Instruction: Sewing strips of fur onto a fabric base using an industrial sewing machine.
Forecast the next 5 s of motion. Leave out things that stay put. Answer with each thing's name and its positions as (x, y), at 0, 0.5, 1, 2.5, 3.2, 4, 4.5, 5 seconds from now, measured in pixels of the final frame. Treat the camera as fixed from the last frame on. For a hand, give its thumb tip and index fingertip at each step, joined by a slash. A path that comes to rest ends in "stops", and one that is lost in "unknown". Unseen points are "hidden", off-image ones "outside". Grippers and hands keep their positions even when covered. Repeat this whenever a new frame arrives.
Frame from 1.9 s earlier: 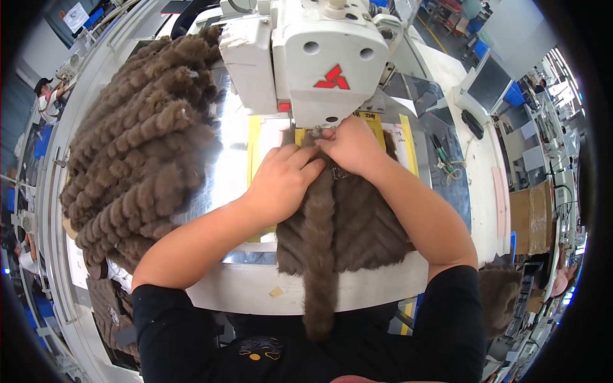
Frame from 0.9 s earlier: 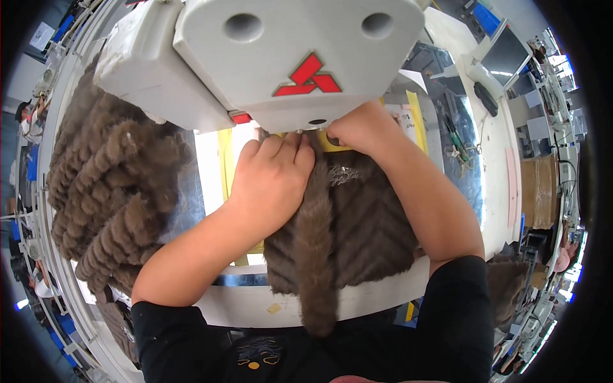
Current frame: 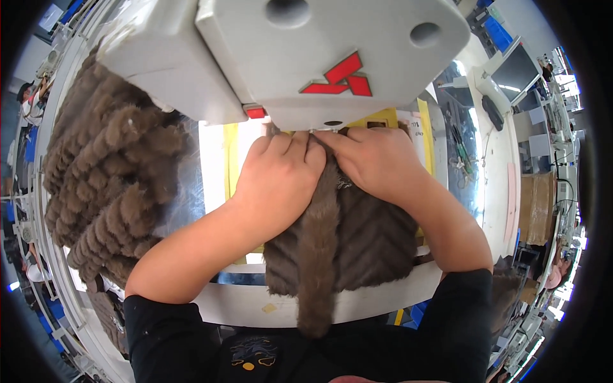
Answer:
brown fur strip: (319, 235) (312, 235) (315, 239) (328, 233) (331, 235) (331, 231) (322, 230) (315, 229)
brown chevron fur panel with silver logo: (345, 222) (345, 222) (345, 222) (353, 219) (355, 219) (355, 207) (349, 209) (345, 209)
left hand: (299, 169)/(308, 148) (298, 165)/(303, 152) (293, 165)/(303, 147) (303, 185)/(325, 155) (306, 206)/(341, 167) (300, 204)/(334, 148) (289, 197)/(319, 145) (305, 196)/(309, 141)
right hand: (340, 155)/(323, 133) (343, 160)/(324, 145) (342, 162)/(323, 148) (354, 158)/(340, 148) (355, 155)/(339, 143) (361, 124)/(340, 118) (352, 121)/(331, 115) (342, 153)/(320, 141)

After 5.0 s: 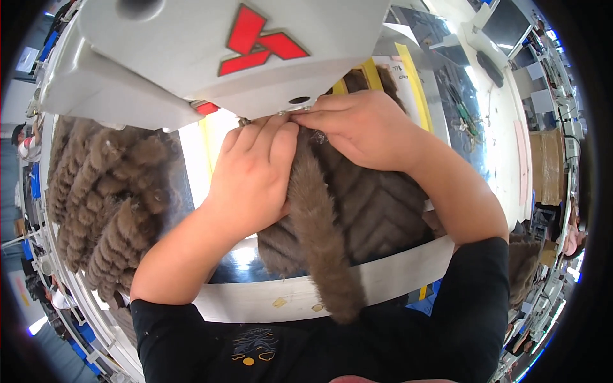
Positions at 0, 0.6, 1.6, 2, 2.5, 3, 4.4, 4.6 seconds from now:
brown fur strip: (314, 215) (312, 212) (321, 222) (314, 222) (316, 231) (173, 252) (265, 266) (267, 268)
brown chevron fur panel with silver logo: (343, 190) (343, 194) (348, 203) (341, 202) (280, 185) stops
left hand: (300, 182)/(292, 124) (275, 189)/(289, 129) (284, 206)/(303, 152) (277, 200)/(294, 151) (307, 248)/(332, 223) (174, 280)/(148, 250) (268, 259)/(264, 242) (289, 291)/(283, 273)
right hand: (331, 130)/(305, 122) (328, 136)/(307, 127) (338, 159)/(329, 154) (333, 157)/(324, 153) (323, 152)/(312, 146) (315, 156)/(305, 150) (274, 320)/(297, 317) (285, 320)/(321, 311)

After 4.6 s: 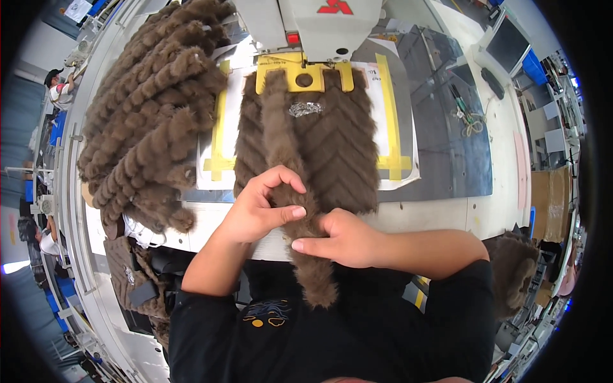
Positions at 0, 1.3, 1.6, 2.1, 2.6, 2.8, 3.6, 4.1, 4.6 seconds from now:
brown fur strip: (289, 187) (290, 159) (288, 143) (313, 147) (320, 159) (317, 158) (310, 153) (298, 140) (293, 134)
left hand: (304, 213)/(303, 192) (340, 249)/(341, 220) (357, 235)/(341, 206) (359, 165)/(359, 151) (345, 178)/(342, 166) (340, 179)/(333, 160) (322, 152)/(334, 128) (315, 157)/(319, 136) (306, 157)/(313, 142)
right hand: (294, 243)/(327, 252) (351, 263)/(364, 253) (386, 220)/(397, 212) (363, 160)/(370, 125) (367, 182)/(370, 153) (378, 175)/(378, 152) (363, 173)/(379, 148) (341, 162)/(349, 143) (329, 167)/(351, 151)

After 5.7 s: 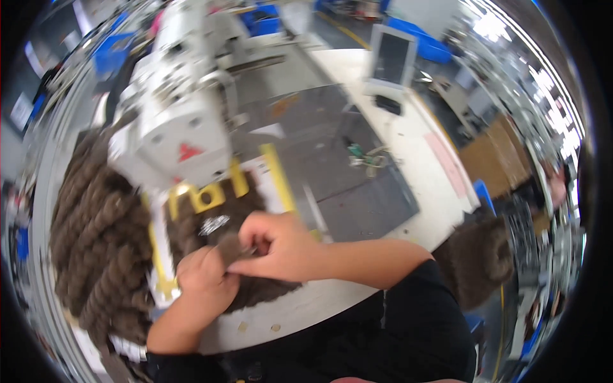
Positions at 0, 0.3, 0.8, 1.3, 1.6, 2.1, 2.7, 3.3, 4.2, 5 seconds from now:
brown fur strip: (201, 260) (237, 240) (231, 240) (222, 272) (227, 270) (245, 267) (250, 255) (251, 254) (246, 257) (253, 253)
left hand: (231, 265)/(229, 253) (273, 242)/(266, 238) (275, 251)/(275, 238) (264, 278)/(248, 275) (266, 273)/(258, 270) (257, 241)/(270, 218) (240, 223)/(245, 204) (238, 210)/(237, 203) (233, 213)/(233, 207) (233, 210)/(235, 203)
right hand: (237, 267)/(251, 246) (285, 231)/(287, 214) (309, 236)/(302, 214) (283, 263)/(274, 246) (268, 275)/(265, 250) (260, 198)/(271, 199) (241, 185)/(240, 169) (241, 178)/(242, 161) (248, 178)/(253, 174) (247, 170)/(249, 160)

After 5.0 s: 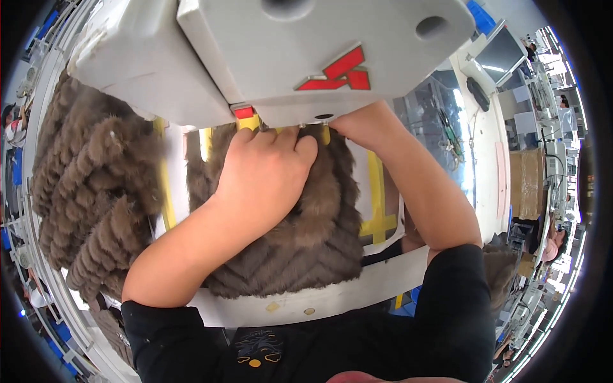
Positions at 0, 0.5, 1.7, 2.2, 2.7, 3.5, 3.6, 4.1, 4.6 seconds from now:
brown fur strip: (302, 228) (298, 226) (303, 232) (305, 231) (308, 235) (311, 230) (312, 226) (308, 220) (294, 215)
brown chevron fur panel with silver logo: (278, 211) (278, 211) (278, 211) (278, 211) (271, 208) (272, 206) (272, 204) (266, 195) (265, 198)
left hand: (284, 163)/(289, 154) (289, 163)/(293, 152) (292, 165)/(293, 158) (289, 166)/(294, 155) (298, 182)/(305, 160) (295, 178)/(300, 159) (294, 177)/(300, 154) (286, 168)/(290, 147) (273, 166)/(278, 147)
right hand: (313, 109)/(316, 96) (336, 146)/(309, 134) (338, 142)/(316, 136) (342, 140)/(317, 133) (345, 136)/(318, 128) (345, 124)/(324, 120) (346, 121)/(327, 116) (338, 106)/(328, 93) (339, 115)/(327, 110)

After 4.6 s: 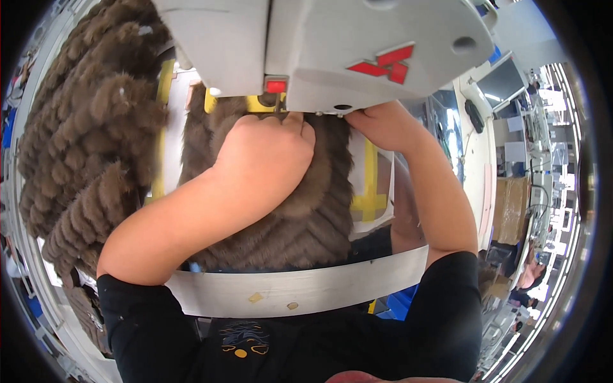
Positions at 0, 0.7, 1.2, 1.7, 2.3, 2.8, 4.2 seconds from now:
brown fur strip: (292, 206) (268, 210) (272, 220) (277, 241) (276, 239) (265, 221) (333, 237)
brown chevron fur panel with silver logo: (268, 184) (259, 192) (261, 194) (261, 205) (260, 204) (260, 193) (342, 202)
left hand: (279, 153)/(287, 135) (276, 147)/(282, 139) (278, 153)/(287, 139) (283, 173)/(289, 156) (271, 194)/(294, 157) (276, 202)/(277, 179) (327, 276)/(343, 236)
right hand: (348, 116)/(337, 109) (338, 144)/(315, 130) (338, 149)/(317, 135) (337, 160)/(321, 153) (338, 161)/(325, 157) (337, 156)/(322, 150) (430, 217)/(432, 197)

